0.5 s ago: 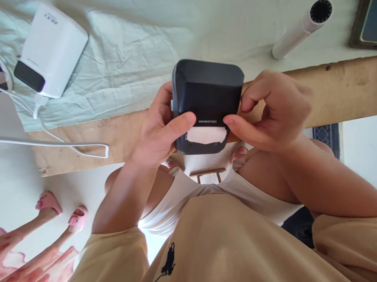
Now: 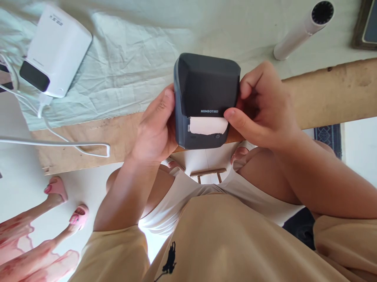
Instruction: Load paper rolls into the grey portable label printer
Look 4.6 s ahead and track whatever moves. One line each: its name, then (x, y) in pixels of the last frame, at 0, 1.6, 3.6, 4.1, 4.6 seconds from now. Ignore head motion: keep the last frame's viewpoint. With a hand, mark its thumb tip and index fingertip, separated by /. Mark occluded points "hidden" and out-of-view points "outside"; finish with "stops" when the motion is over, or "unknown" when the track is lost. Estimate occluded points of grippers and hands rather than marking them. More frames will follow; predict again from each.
grey portable label printer: (206, 100) (216, 112) (206, 101) (207, 101) (210, 104)
thick white paper roll with small core: (208, 125) (220, 118) (254, 64) stops
thin white paper roll with wide black core: (303, 32) (303, 32) (303, 32) (293, 43) hidden
left hand: (164, 80)/(192, 92) (204, 92)/(209, 106) (176, 88)/(196, 96) (185, 87)/(198, 96) (195, 97)/(202, 95)
right hand: (224, 114)/(245, 105) (235, 96)/(248, 105) unknown

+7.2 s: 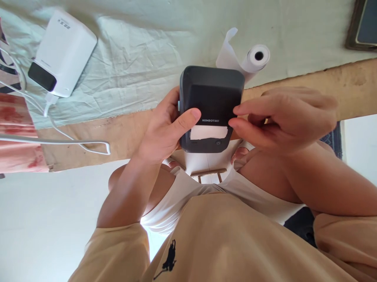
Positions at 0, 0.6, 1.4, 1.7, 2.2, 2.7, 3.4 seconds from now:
grey portable label printer: (211, 108) (211, 108) (211, 107) (211, 107) (211, 107) (211, 107) (201, 95)
thin white paper roll with wide black core: (209, 132) (209, 132) (209, 131) (209, 131) (209, 131) (209, 131) (206, 120)
left hand: (198, 104)/(200, 99) (197, 104)/(200, 100) (197, 105)/(200, 98) (195, 104)/(200, 99) (196, 107)/(201, 101) (193, 103)/(200, 98) (159, 84)/(188, 89)
right hand: (224, 114)/(231, 116) (224, 118)/(244, 127) (227, 113)/(243, 122) (227, 112)/(246, 124) (225, 114)/(249, 125) (222, 118)/(255, 127) (213, 124)/(243, 124)

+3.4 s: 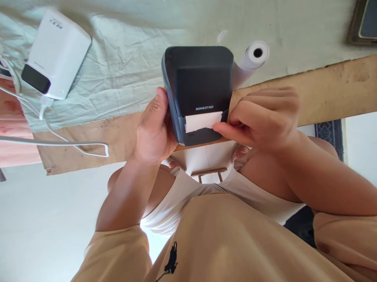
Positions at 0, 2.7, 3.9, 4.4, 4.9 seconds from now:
grey portable label printer: (199, 96) (206, 99) stops
thin white paper roll with wide black core: (203, 121) (318, 21) (276, 48) (301, 40) (296, 47)
left hand: (155, 84)/(185, 90) (183, 89)/(199, 90) (185, 88)/(200, 91) (188, 91)/(200, 92) (184, 87)/(201, 92)
right hand: (212, 124)/(243, 124) (278, 55)/(292, 25) (279, 77)/(274, 31) (296, 57)/(297, 11) (295, 72)/outside

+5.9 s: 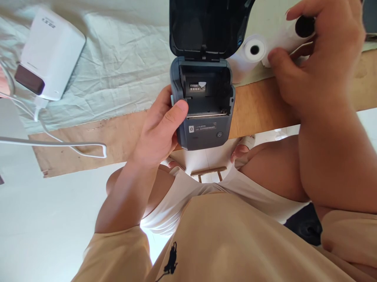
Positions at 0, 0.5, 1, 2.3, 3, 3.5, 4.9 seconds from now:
thick white paper roll with small core: (248, 57) (248, 57) (254, 73) (223, 79) (205, 106) (207, 110) (204, 124)
thin white paper roll with wide black core: (292, 37) (298, 20) stops
left hand: (184, 87)/(196, 91) (191, 89)/(202, 93) (185, 86)/(198, 90) (185, 90)/(199, 88) (202, 122)/(195, 79) (205, 127)/(197, 81) (167, 76)/(199, 73)
right hand: (268, 67)/(273, 25) (257, 89)/(264, 17) (236, 90)/(239, 66) (227, 95)/(211, 73) (217, 130)/(217, 118) unknown

